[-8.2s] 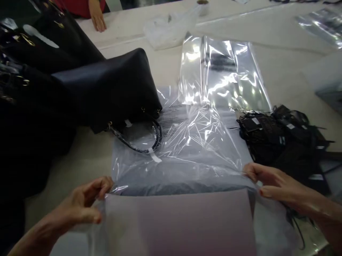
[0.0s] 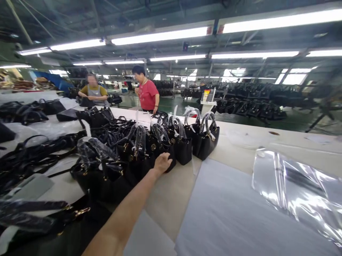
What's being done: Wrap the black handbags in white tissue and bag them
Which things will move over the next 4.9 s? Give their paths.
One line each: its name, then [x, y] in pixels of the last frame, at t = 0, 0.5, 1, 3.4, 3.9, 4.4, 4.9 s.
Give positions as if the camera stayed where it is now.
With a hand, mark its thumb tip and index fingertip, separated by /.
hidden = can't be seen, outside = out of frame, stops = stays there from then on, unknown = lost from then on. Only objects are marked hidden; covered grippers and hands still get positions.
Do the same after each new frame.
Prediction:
black handbag with gold emblem: hidden hidden [210, 158] outside stops
white tissue sheet: [240, 217] [240, 217] [240, 217] [240, 217] [240, 217] outside outside

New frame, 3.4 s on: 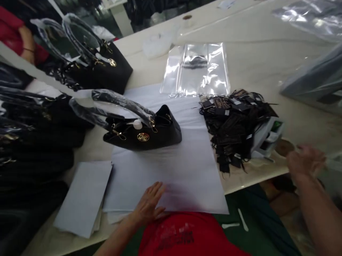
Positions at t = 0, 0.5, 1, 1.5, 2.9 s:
white tissue sheet: [168, 164] [168, 164] [168, 165] [168, 166] [161, 158]
left hand: [161, 203]/[164, 184] [155, 197]/[158, 186] [149, 194]/[153, 191] [159, 200]/[161, 193] [124, 128]/[130, 129]

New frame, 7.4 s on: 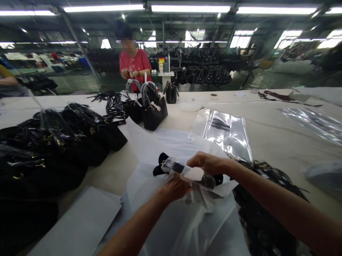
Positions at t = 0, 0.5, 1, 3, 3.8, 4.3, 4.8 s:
black handbag with gold emblem: [184, 176] [180, 192] [181, 198] [193, 188] [182, 192] stops
white tissue sheet: [179, 196] [175, 203] [173, 205] [190, 200] [173, 213] [174, 215] [171, 211]
right hand: [189, 178]/[187, 179] [190, 191]/[184, 189] [190, 195]/[189, 191] outside unknown

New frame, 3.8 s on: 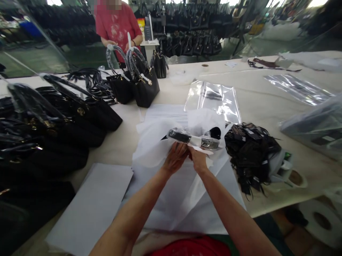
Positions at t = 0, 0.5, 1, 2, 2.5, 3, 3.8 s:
white tissue sheet: [182, 167] [183, 167] [180, 165] [183, 160] stops
left hand: [183, 155]/[190, 148] [183, 153]/[188, 146] [182, 152]/[187, 143] [176, 165]/[181, 155] unknown

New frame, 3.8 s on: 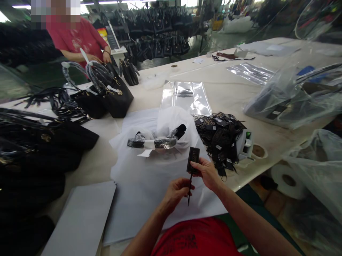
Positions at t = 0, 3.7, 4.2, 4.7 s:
black handbag with gold emblem: [158, 146] [165, 145] [158, 146] [156, 148]
white tissue sheet: [158, 160] [155, 170] [146, 174] [138, 179]
black hang tag: [193, 161] hidden [151, 155] [148, 169]
left hand: [190, 190]/[192, 184] [146, 141]/[149, 141] [136, 142]/[140, 141] [144, 157]/[147, 158]

